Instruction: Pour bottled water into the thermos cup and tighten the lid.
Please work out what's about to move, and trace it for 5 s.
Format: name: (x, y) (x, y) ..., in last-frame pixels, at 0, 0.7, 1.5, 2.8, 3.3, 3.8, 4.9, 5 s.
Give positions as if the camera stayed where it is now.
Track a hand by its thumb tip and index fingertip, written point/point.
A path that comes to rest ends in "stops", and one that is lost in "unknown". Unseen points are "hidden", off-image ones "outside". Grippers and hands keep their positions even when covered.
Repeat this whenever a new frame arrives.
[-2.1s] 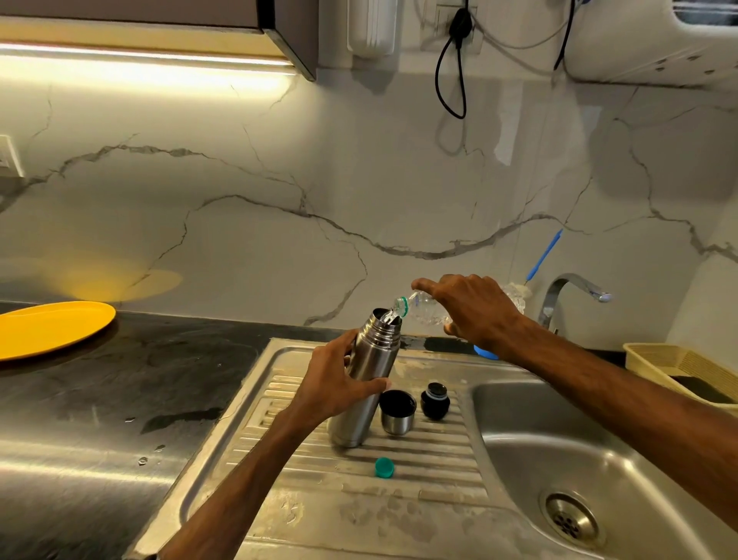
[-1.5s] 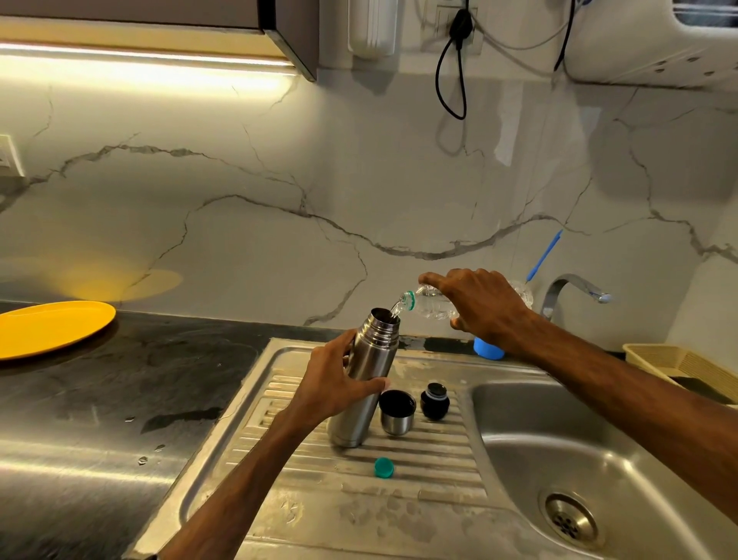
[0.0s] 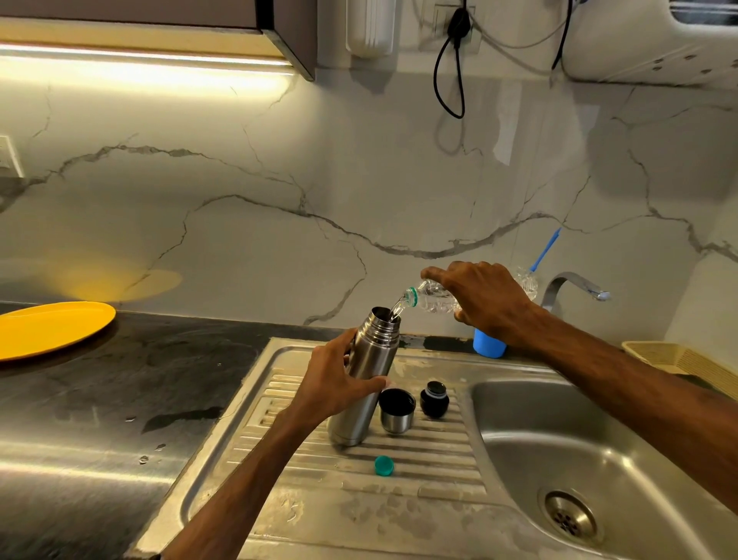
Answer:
stainless steel thermos body: (364, 378) (365, 376) (366, 377) (367, 378) (367, 378) (366, 378) (351, 377) (348, 377)
clear plastic water bottle: (473, 292) (472, 289) (476, 282) (471, 265) (463, 253) (438, 235) (453, 341) (452, 364)
left hand: (389, 378)/(369, 333) (389, 378)/(370, 331) (388, 380)/(370, 333) (390, 379)/(371, 333) (389, 379)/(370, 332) (389, 379)/(371, 334) (373, 377)/(349, 331) (368, 378)/(344, 335)
right hand: (448, 302)/(421, 258) (450, 296)/(422, 255) (452, 289)/(422, 251) (451, 271)/(421, 245) (441, 266)/(410, 243) (423, 267)/(393, 251) (426, 356)/(422, 309) (422, 372)/(428, 328)

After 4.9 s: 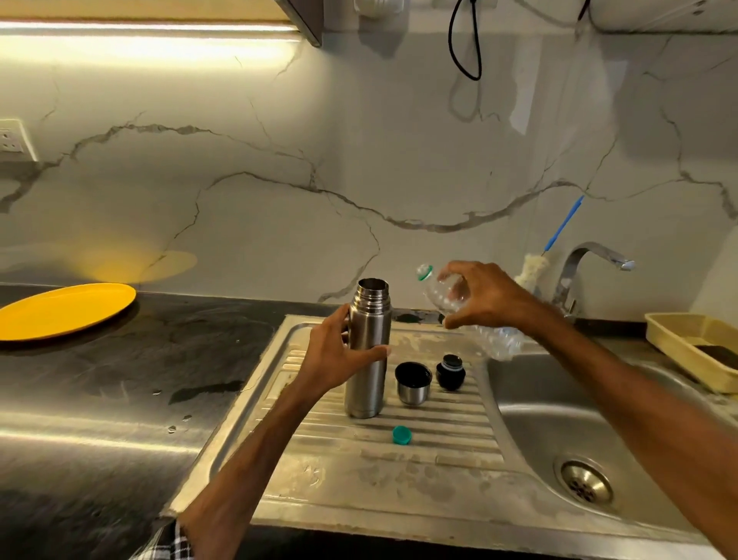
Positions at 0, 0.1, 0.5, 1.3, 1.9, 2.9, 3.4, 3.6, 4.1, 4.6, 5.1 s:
clear plastic water bottle: (470, 313) (471, 337) (483, 373) (539, 400) (562, 404) (586, 408) (578, 397) (610, 409) (546, 346) (463, 275) (455, 277)
green bottle cap: (401, 435) (401, 435) (401, 435) (427, 402) (484, 328) (491, 324) (483, 317) (493, 324) (482, 286) (462, 238) (453, 243)
left hand: (389, 350)/(364, 305) (384, 350)/(360, 309) (380, 364)/(349, 333) (437, 411)/(434, 398) (495, 333)/(476, 314) (494, 330)/(493, 314) (491, 323)/(483, 311) (490, 332)/(496, 317) (484, 289)/(477, 264) (441, 329)/(437, 317) (441, 341)/(438, 331)
right hand: (443, 328)/(438, 281) (438, 344)/(444, 300) (439, 369)/(462, 330) (460, 390)/(480, 342) (474, 393)/(491, 343) (486, 394)/(490, 343) (471, 381)/(483, 332) (500, 399)/(482, 351) (492, 365)/(483, 328) (436, 285)/(463, 272) (432, 300)/(458, 286)

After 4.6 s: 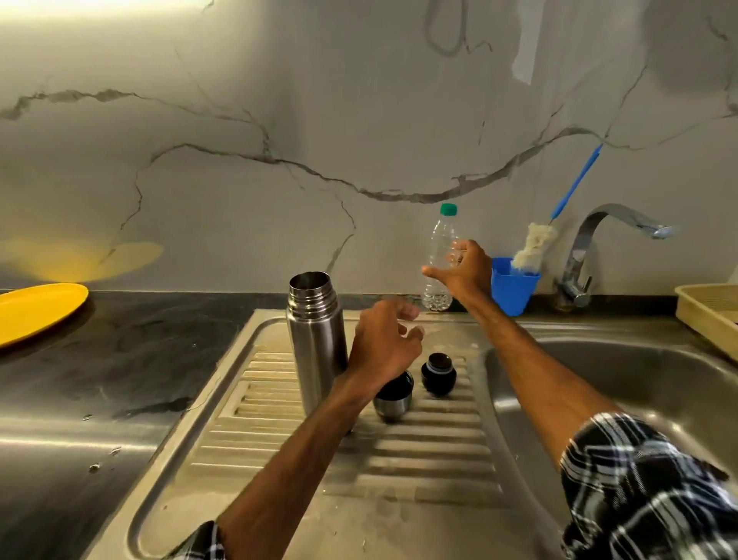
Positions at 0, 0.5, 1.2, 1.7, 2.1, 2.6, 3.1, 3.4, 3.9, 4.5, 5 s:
stainless steel thermos body: (319, 352) (319, 352) (319, 352) (319, 352) (323, 359) (325, 361) (323, 365) (324, 365) (325, 364) (340, 365) (344, 363)
clear plastic water bottle: (442, 260) (434, 262) (413, 282) stops
black thermos stopper: (438, 374) (438, 374) (438, 374) (437, 372) (411, 308) (311, 256) (305, 279) (307, 290) (306, 281) (345, 281) (354, 287)
left hand: (422, 325)/(417, 311) (423, 340)/(420, 327) (416, 361)/(417, 344) (341, 383)/(321, 379) (359, 347)/(306, 299) (352, 341)/(314, 294) (350, 339)/(307, 286) (351, 340)/(309, 290) (349, 340)/(313, 292) (373, 351)/(346, 295) (377, 354)/(353, 294)
right hand: (420, 269)/(453, 250) (418, 285)/(449, 267) (446, 330)/(443, 322) (421, 391)/(432, 361) (392, 324)/(409, 278) (303, 267)/(299, 230) (280, 295)/(318, 268) (264, 283)/(319, 261) (281, 301)/(301, 273) (325, 298)/(334, 272) (339, 307)/(337, 284)

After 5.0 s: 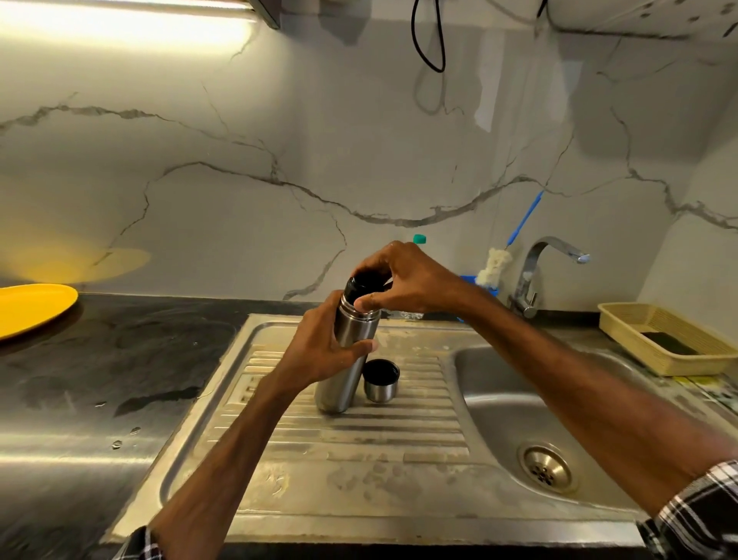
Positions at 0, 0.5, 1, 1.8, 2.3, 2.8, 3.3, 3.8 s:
stainless steel thermos body: (347, 352) (345, 354) (343, 355) (332, 350) (333, 352) (344, 354) (354, 355) (357, 355)
black thermos stopper: (366, 286) (361, 288) (353, 290) (331, 282) (330, 283) hidden hidden hidden
steel thermos cup lid: (381, 380) (381, 380) (381, 380) (381, 379) (378, 281) (354, 288) (375, 295) (383, 297)
left hand: (378, 342)/(358, 295) (376, 342)/(354, 299) (373, 340)/(348, 299) (354, 334)/(331, 296) (354, 333)/(331, 296) (369, 341)/(344, 303) (385, 345)/(360, 306) (390, 347)/(364, 306)
right hand: (354, 301)/(351, 284) (352, 311)/(352, 281) (340, 306)/(341, 272) (367, 395)/(377, 373) (378, 283)/(392, 264) (346, 298)/(340, 262) (365, 314)/(360, 284) (370, 310)/(373, 281)

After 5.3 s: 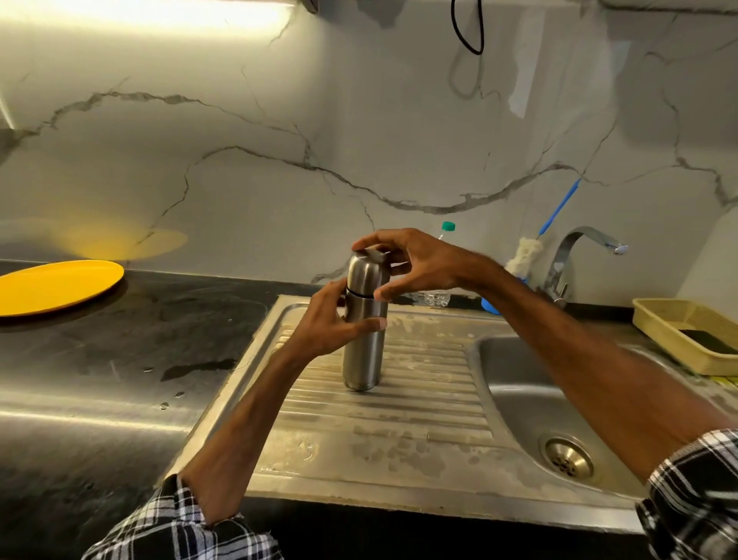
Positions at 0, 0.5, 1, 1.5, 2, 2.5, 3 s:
stainless steel thermos body: (364, 331) (366, 332) (373, 334) (376, 334) (370, 333) (383, 316) (381, 321)
steel thermos cup lid: (368, 274) (372, 271) (378, 274) (386, 274) (373, 272) (385, 255) (385, 260)
left hand: (385, 320)/(368, 281) (392, 317)/(375, 290) (390, 322)/(379, 288) (397, 323)/(385, 295) (385, 320)/(369, 291) (377, 304)/(364, 285) (376, 316)/(364, 299)
right hand: (377, 298)/(360, 253) (350, 280)/(375, 250) (366, 289)/(373, 253) (366, 287)/(391, 249) (354, 353)/(374, 314) (365, 328)/(383, 296) (361, 335)/(384, 304)

